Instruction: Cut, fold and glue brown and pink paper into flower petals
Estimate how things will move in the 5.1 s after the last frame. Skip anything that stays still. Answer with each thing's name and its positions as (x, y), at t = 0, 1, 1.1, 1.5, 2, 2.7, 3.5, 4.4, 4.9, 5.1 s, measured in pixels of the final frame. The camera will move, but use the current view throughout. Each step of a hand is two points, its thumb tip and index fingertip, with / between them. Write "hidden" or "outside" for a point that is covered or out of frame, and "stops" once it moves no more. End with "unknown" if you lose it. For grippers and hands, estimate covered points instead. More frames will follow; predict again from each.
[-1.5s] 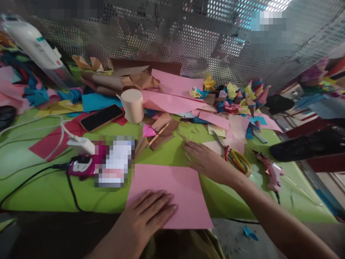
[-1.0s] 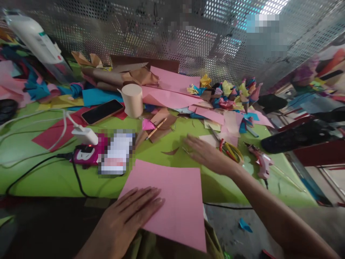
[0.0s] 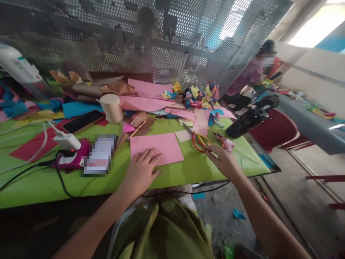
blue utility knife: hidden hidden hidden hidden (170, 118) (180, 102) (210, 169) (207, 172) stops
left hand: (158, 168)/(162, 155) (160, 168)/(166, 154) (160, 168)/(166, 154) (163, 173)/(167, 157) (164, 172)/(167, 157) (162, 172)/(166, 159) (174, 164)/(176, 148) stops
right hand: (207, 152)/(201, 149) (203, 120)/(204, 116) (199, 120)/(201, 116) (192, 119)/(186, 115) (183, 117)/(179, 116) (177, 108)/(176, 100) (214, 173)/(208, 165) (212, 176)/(204, 167) stops

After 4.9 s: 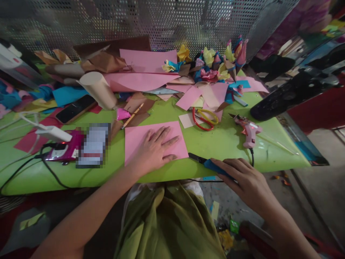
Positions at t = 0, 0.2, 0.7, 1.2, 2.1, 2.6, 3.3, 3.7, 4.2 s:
blue utility knife: (213, 166) (214, 167) (210, 168) (204, 169) (194, 171) (194, 172) (185, 173) (181, 174) (182, 175)
left hand: (175, 156)/(180, 136) (176, 156)/(179, 136) (176, 157)/(182, 140) (176, 156)/(182, 140) (177, 155)/(181, 139) (166, 157)/(173, 142) (167, 157)/(173, 142) (167, 157)/(173, 141) (160, 158)/(168, 145)
right hand: (221, 173)/(211, 160) (220, 173)/(211, 160) (216, 173)/(206, 160) (211, 173)/(201, 161) (200, 176)/(189, 162) (200, 177)/(192, 165) (191, 179)/(182, 166) (187, 180)/(179, 167) (187, 181)/(178, 168)

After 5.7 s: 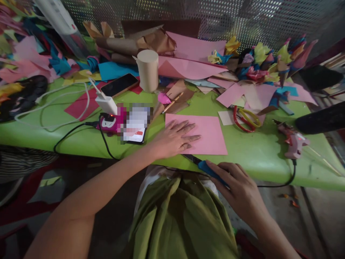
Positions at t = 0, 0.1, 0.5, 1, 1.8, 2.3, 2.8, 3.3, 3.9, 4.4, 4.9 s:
pink paper sheet: (196, 134) (195, 134) (195, 135) (196, 135) (194, 133) (193, 134) (190, 138) (203, 110) (214, 92) (264, 83) (265, 81)
pink paper sheet: hidden hidden hidden hidden hidden hidden hidden hidden hidden (192, 49) (196, 59)
blue utility knife: (209, 170) (206, 168) (195, 166) (191, 164) (238, 133) (241, 93) (244, 92) (247, 90) stops
left hand: (191, 147)/(201, 136) (191, 146)/(201, 136) (191, 146)/(202, 136) (192, 145)/(201, 136) (191, 143)/(196, 136) (188, 136)/(191, 114) (184, 128)/(185, 121) (191, 101)/(188, 101) (184, 87)/(184, 95) (202, 60)/(192, 58) (208, 139)/(206, 123)
right hand: (213, 176)/(204, 161) (211, 175)/(202, 160) (202, 173)/(194, 159) (194, 172)/(188, 158) (243, 144)/(242, 124) (241, 94)/(238, 87) (241, 96)/(237, 90) (242, 91)/(232, 88) (249, 88)/(247, 100) (285, 82)/(282, 87) (285, 83)/(284, 84)

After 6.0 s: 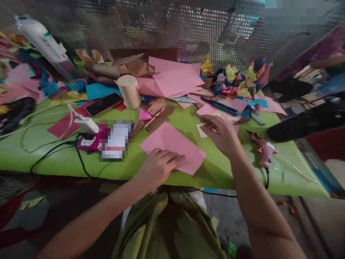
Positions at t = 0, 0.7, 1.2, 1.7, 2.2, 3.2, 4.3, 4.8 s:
pink paper sheet: (174, 146) (172, 149) (170, 146) (173, 145) (174, 145) (173, 148) (167, 149) (168, 148)
left hand: (175, 165)/(184, 159) (170, 153)/(169, 154) (167, 151)/(167, 153) (169, 150)/(167, 154) (170, 149)/(169, 152) (166, 152)/(169, 144) (180, 181)/(188, 159) (180, 178)/(183, 161)
right hand: (200, 130)/(196, 122) (204, 161)/(199, 150) (205, 166)/(198, 154) (206, 167)/(201, 152) (207, 167)/(201, 154) (207, 168)/(201, 159) (207, 167)/(199, 158) (186, 177)/(182, 161)

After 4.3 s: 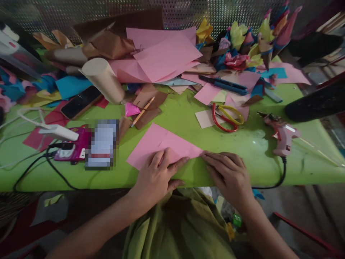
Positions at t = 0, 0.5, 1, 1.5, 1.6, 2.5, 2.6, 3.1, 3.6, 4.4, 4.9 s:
pink paper sheet: (162, 147) (162, 147) (164, 146) (162, 149) (163, 149) (169, 158) (172, 160) (175, 151) (185, 158) (183, 148) (178, 146)
left hand: (180, 181)/(186, 157) (180, 178)/(181, 159) (168, 184)/(173, 162) (143, 189)/(150, 170) (144, 191)/(149, 170) (158, 182)/(161, 169) (150, 178)/(154, 169) (166, 202)/(176, 181) (167, 150)/(174, 143) (173, 150)/(183, 146) (169, 178)/(172, 160)
right hand: (210, 164)/(200, 155) (186, 178)/(179, 160) (202, 176)/(197, 157) (202, 176)/(196, 158) (202, 175)/(196, 158) (192, 185)/(180, 172) (198, 186)/(184, 177) (201, 187)/(186, 177) (221, 168)/(219, 158) (211, 163)/(197, 160) (208, 158)/(202, 159)

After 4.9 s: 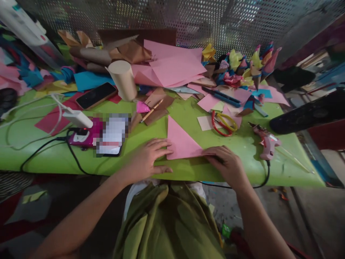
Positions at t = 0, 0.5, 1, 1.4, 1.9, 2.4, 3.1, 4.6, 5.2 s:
pink paper sheet: (182, 142) (183, 141) (184, 139) (185, 139) (195, 131) (179, 130) (188, 132) (179, 142) (180, 141)
left hand: (173, 170)/(176, 154) (168, 148)/(168, 152) (167, 145)/(170, 142) (172, 153)/(177, 146) (178, 126)/(180, 126) (175, 112)/(168, 118) (177, 116)/(169, 123) (180, 176)/(183, 156) (181, 174)/(184, 156)
right hand: (207, 155)/(201, 156) (204, 149)/(208, 156) (204, 147)/(204, 138) (201, 154)/(197, 148) (218, 130)/(211, 131) (214, 126)/(211, 117) (225, 117)/(217, 124) (206, 161)/(197, 151) (191, 176)/(186, 157)

